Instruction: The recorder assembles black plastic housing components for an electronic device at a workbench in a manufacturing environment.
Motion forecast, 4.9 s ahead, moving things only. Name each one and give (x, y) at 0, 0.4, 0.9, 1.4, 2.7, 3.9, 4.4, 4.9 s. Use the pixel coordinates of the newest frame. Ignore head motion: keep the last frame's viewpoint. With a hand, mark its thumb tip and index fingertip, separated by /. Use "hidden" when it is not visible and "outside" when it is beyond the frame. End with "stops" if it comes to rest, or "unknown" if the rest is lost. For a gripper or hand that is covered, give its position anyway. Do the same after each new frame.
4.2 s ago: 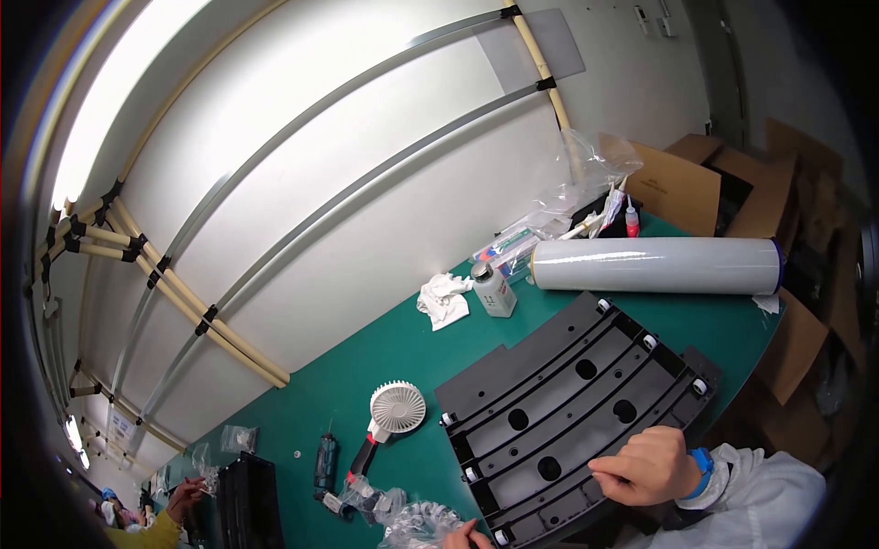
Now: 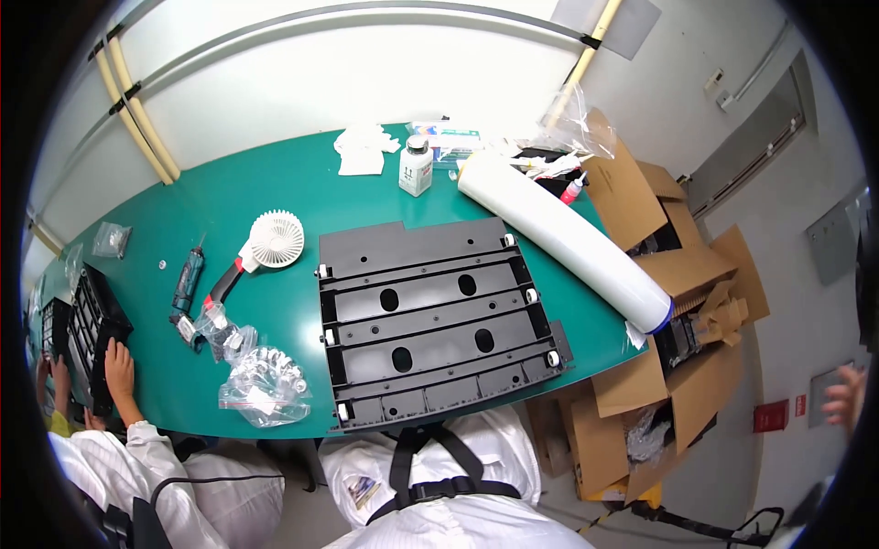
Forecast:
left hand: (80, 364)/(80, 347) (91, 408)/(85, 388) unknown

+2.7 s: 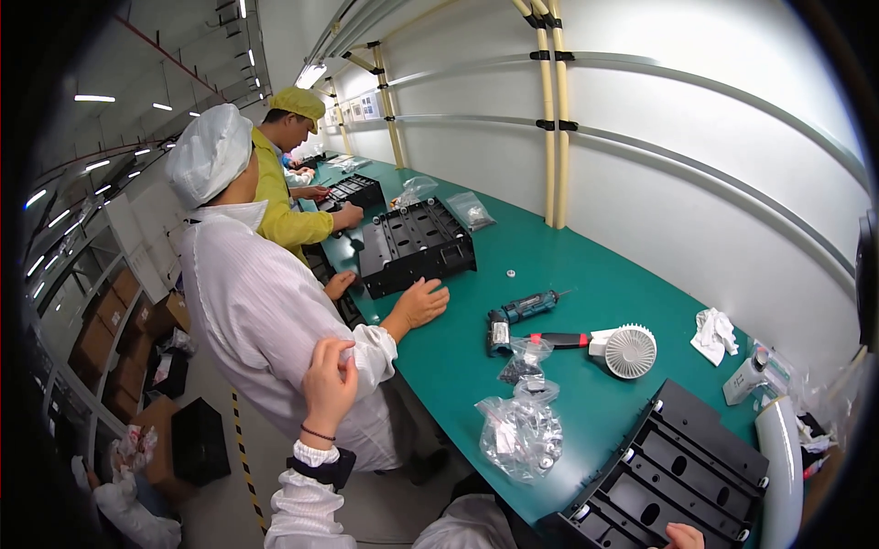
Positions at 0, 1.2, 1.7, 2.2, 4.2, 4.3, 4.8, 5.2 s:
left hand: (349, 359)/(348, 344) (255, 277)/(258, 276) (519, 479)/(517, 474) (529, 448)/(529, 445) (507, 441)/(503, 436) stops
right hand: (656, 548)/(671, 528) (667, 507)/(670, 498) (628, 531)/(637, 521) (615, 540)/(627, 524) (601, 548)/(615, 531) stops

